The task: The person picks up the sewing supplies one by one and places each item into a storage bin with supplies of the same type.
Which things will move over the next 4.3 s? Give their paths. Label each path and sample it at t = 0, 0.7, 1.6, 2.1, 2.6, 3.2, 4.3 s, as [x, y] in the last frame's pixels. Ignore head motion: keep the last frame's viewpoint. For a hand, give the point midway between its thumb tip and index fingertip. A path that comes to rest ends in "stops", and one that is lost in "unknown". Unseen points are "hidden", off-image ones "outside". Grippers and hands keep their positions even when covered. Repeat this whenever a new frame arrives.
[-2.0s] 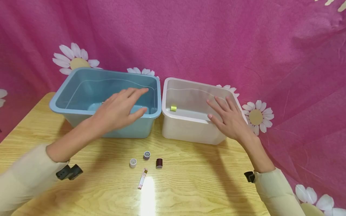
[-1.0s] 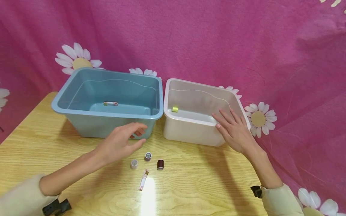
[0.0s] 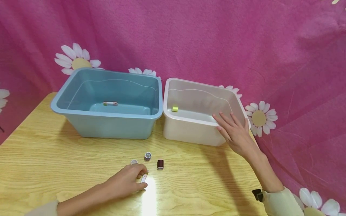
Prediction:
slim white needle pack: [144, 179] [144, 179] [142, 180] [131, 163] [127, 147] [121, 127] [109, 103]
left hand: [151, 176] [149, 175] [147, 178] [139, 163] [134, 147] [128, 129] [117, 105]

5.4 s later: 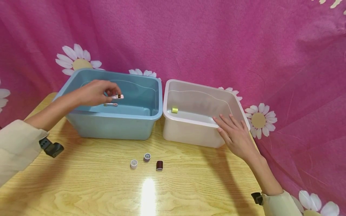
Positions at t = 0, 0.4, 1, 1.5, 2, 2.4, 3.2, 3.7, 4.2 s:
slim white needle pack: [114, 97] [118, 96] [119, 96] [120, 98] [121, 98] [122, 99] [121, 99] [121, 100] [120, 113]

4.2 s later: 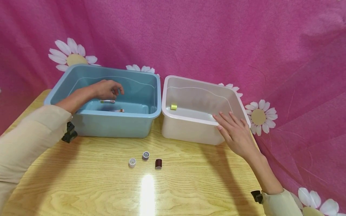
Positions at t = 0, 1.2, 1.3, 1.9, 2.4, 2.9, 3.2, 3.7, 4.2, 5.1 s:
left hand: [123, 97] [128, 95] [128, 94] [127, 91] [120, 94] [108, 100] [103, 102] [100, 104] unknown

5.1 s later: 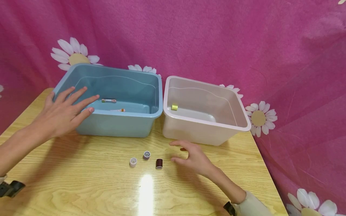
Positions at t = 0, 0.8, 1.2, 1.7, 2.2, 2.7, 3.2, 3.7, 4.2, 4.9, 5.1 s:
dark maroon thread spool: [159, 163] [159, 163] [159, 163] [159, 163] [160, 162] [160, 162] [161, 162] [163, 157] [168, 152] [183, 133] [187, 125]
right hand: [173, 150] [165, 156] [163, 157] [159, 159] [160, 161] [160, 161] [162, 161] [165, 157] [169, 151] [183, 134] [188, 127]

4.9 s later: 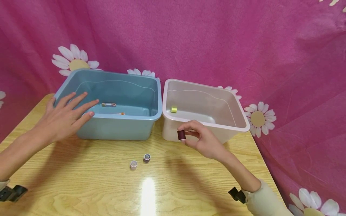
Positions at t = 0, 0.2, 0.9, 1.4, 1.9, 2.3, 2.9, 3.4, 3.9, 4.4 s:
dark maroon thread spool: [182, 135] [186, 127] [196, 108] [197, 104] [196, 105] [196, 104] [195, 106] stops
right hand: [182, 135] [187, 128] [196, 109] [197, 105] [196, 105] [196, 105] [195, 107] stops

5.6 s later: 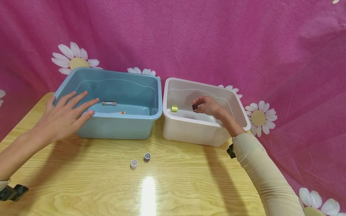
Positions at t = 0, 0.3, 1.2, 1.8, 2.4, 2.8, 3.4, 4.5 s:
right hand: [196, 108] [196, 108] [195, 106] [192, 102] [183, 107] [170, 122] [160, 139] [158, 151]

